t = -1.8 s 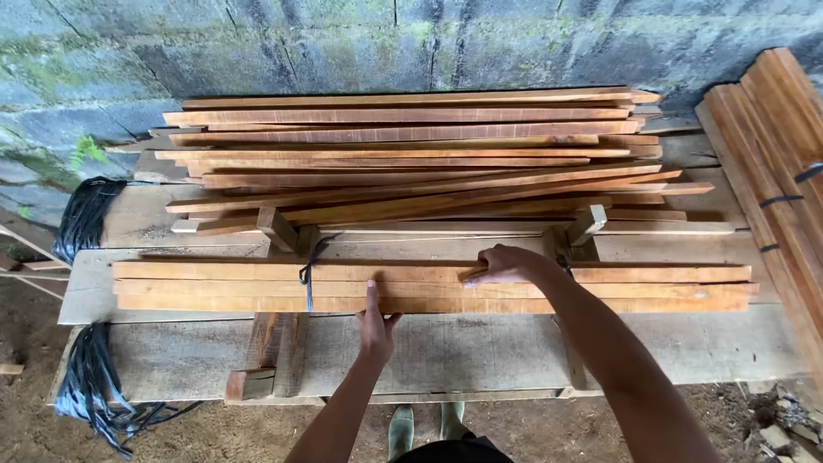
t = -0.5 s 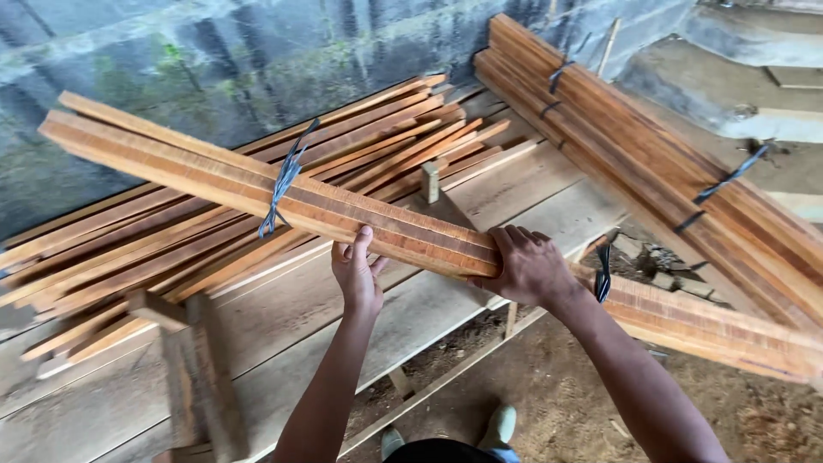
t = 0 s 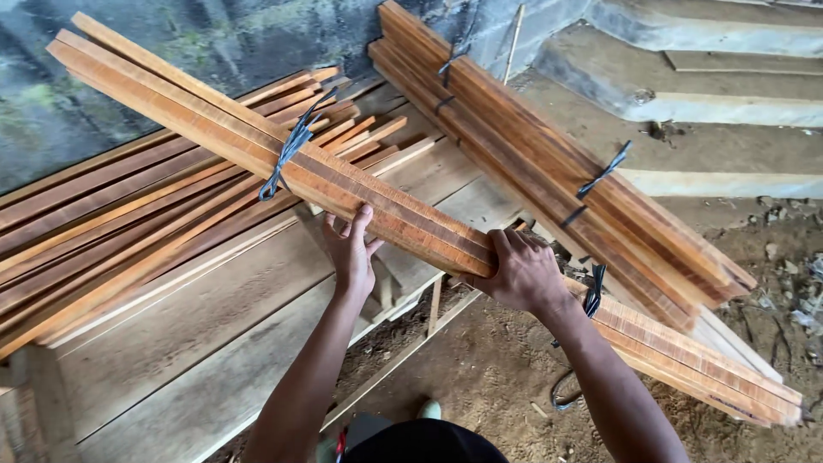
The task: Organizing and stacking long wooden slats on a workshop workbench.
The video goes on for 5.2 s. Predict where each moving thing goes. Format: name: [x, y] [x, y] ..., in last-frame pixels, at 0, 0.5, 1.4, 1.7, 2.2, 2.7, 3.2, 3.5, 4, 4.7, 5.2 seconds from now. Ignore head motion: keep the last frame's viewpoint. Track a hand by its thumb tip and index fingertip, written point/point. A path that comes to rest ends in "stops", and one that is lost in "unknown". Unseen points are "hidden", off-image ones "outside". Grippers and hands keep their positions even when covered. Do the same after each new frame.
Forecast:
tied bundle of wooden slats: [422, 234] [474, 189] [492, 151] [493, 143] [498, 124] [497, 132] [486, 149] [493, 143] [497, 137] [507, 130] [514, 128]
left hand: [370, 203]/[334, 208] [420, 166]/[389, 170] [448, 135]/[435, 140] [447, 125]/[430, 131] [468, 101]/[428, 112] [459, 111]/[427, 118] [445, 129]/[413, 133] [475, 130]/[428, 123] [471, 130]/[435, 122] [508, 129]/[452, 124] [502, 133]/[452, 125]
right hand: [466, 278]/[491, 244] [493, 240]/[519, 221] [499, 206]/[524, 194] [495, 192]/[517, 179] [494, 179]/[514, 165] [492, 179]/[515, 162] [483, 193]/[504, 158] [488, 197]/[503, 167] [493, 182]/[504, 177] [495, 179]/[519, 138] [498, 169]/[525, 132]

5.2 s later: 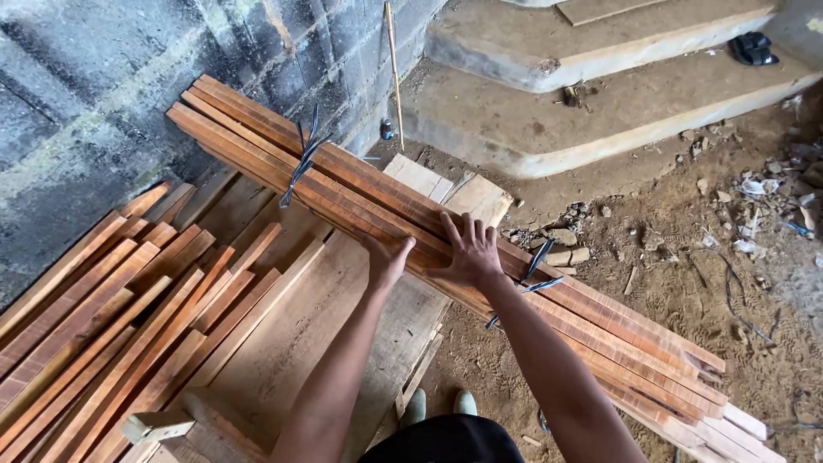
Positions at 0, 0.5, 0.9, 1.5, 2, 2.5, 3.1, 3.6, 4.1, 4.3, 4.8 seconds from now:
tied bundle of wooden slats: [418, 251] [402, 301] stops
left hand: [413, 235]/[356, 228] [363, 260]/[333, 236] [288, 327]/[270, 297] [283, 428]/[247, 380] outside outside outside outside outside outside outside
right hand: [420, 279]/[444, 215] [395, 270]/[410, 233] [336, 325]/[350, 273] [334, 419]/[342, 344] outside/[329, 441] outside outside outside outside outside outside

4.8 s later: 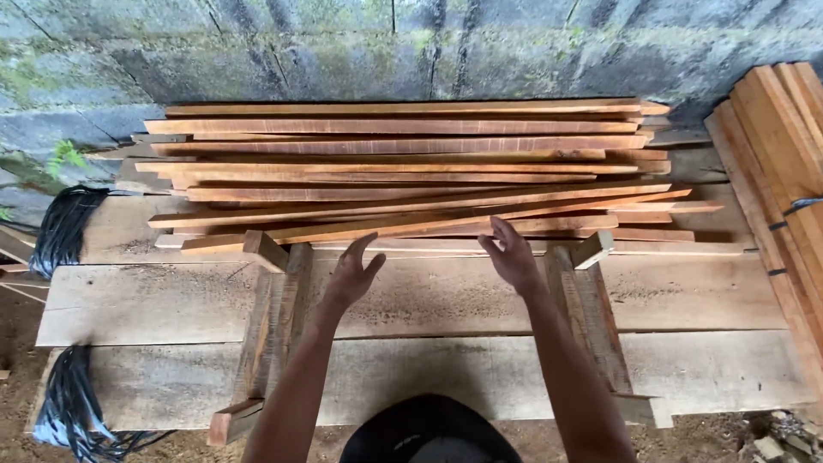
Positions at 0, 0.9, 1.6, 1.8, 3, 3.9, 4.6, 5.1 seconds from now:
long reddish-brown wooden slat: [396, 126] [396, 126] [391, 148] [391, 149] [398, 179] [416, 235] [426, 264] [425, 287]
left hand: [383, 256]/[377, 235] [334, 139]/[338, 125] [329, 147]/[321, 134] [330, 147]/[323, 141] [323, 193]/[313, 167] [330, 248]/[308, 224] [335, 283]/[325, 263] [341, 304]/[331, 286]
right hand: [476, 239]/[490, 221] [468, 146]/[477, 119] [476, 146]/[485, 127] [472, 145]/[487, 129] [501, 187]/[516, 164] [534, 260]/[547, 231] [542, 273]/[551, 256] [525, 302]/[530, 280]

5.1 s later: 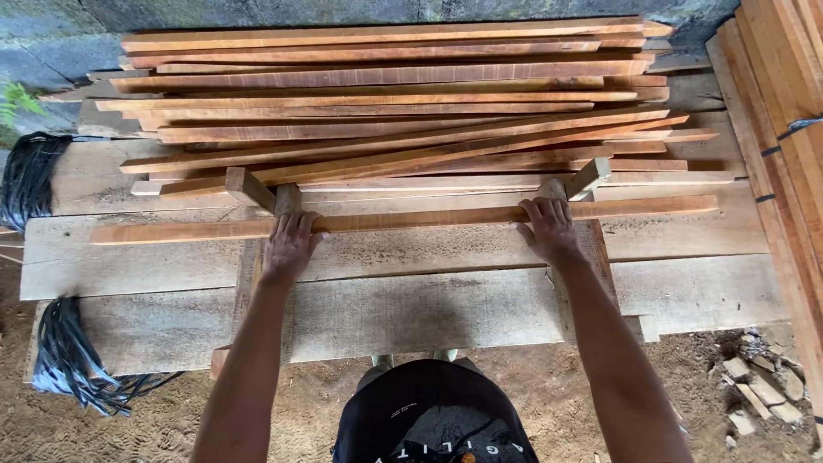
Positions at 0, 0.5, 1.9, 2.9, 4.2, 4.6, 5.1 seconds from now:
long reddish-brown wooden slat: [414, 219] [417, 221] [418, 216] [418, 211] [430, 212] [423, 212] [414, 212]
left hand: [325, 234]/[314, 216] [338, 233]/[327, 217] [350, 217]/[335, 214] [383, 212]/[380, 204] stops
right hand: [516, 225]/[521, 202] [514, 227]/[518, 205] [492, 219]/[512, 203] [388, 215]/[411, 198] [513, 193]/[521, 196] stops

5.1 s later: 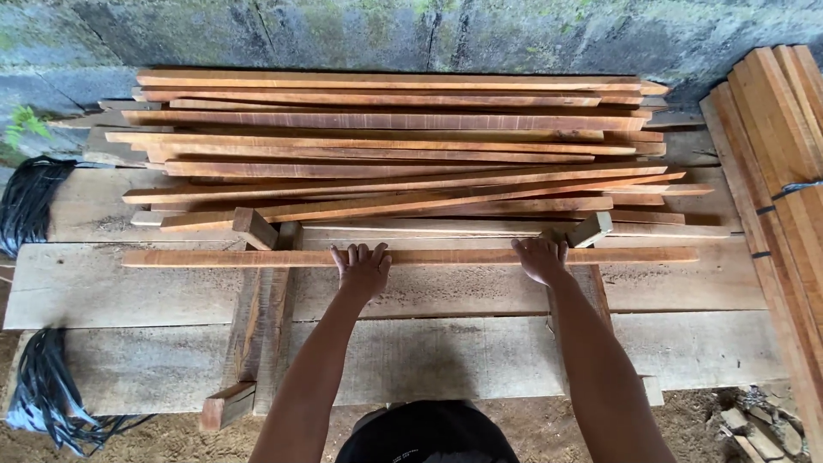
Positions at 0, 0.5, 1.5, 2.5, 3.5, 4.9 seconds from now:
long brown wooden slat with saw marks: [388, 121] [388, 121] [388, 121] [393, 132] [394, 147] [394, 236]
left hand: [386, 257]/[382, 248] [380, 245]/[372, 256] [353, 150]/[351, 136] [343, 133]/[331, 127] [327, 156]/[312, 129] [320, 240]/[316, 222]
right hand: [513, 241]/[523, 245] [524, 257]/[516, 247] [502, 137]/[506, 121] [487, 135]/[496, 128] [515, 155]/[525, 129] [542, 244]/[551, 227]

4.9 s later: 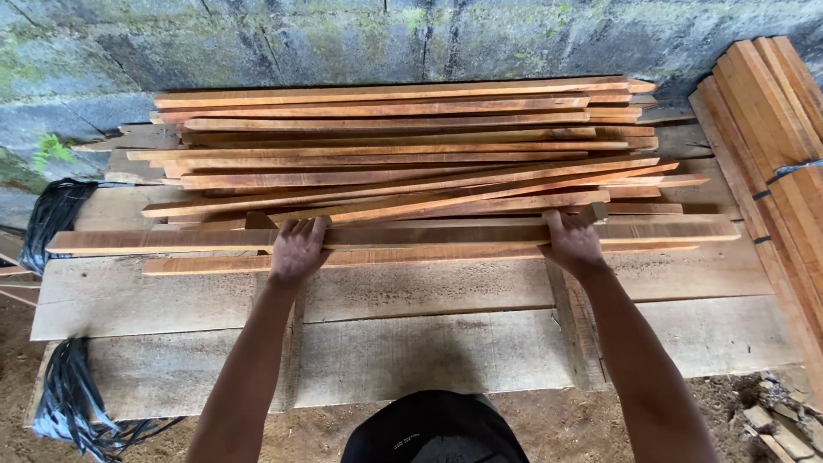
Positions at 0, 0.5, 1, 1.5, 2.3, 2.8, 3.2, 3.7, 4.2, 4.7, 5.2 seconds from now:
long brown wooden slat with saw marks: [401, 237] [411, 253] [406, 260] [407, 261] [413, 255] [408, 254] [407, 254] [411, 256] [407, 262] stops
left hand: [331, 242]/[326, 224] [339, 267]/[335, 246] [346, 271]/[345, 250] [357, 279]/[345, 260] [411, 259]/[393, 256] [370, 244]/[353, 263] [368, 244]/[355, 262] [366, 248]/[357, 261] [356, 243]/[353, 256] [358, 240]/[356, 253] [361, 238]/[358, 246]
right hand: [545, 241]/[552, 223] [532, 249]/[536, 232] [515, 263]/[518, 244] [483, 275]/[500, 255] [463, 248]/[480, 252] [462, 243]/[482, 253] [459, 234]/[480, 248] [467, 233]/[483, 246] [471, 235]/[483, 243] [475, 235]/[483, 240] [479, 231]/[487, 235]

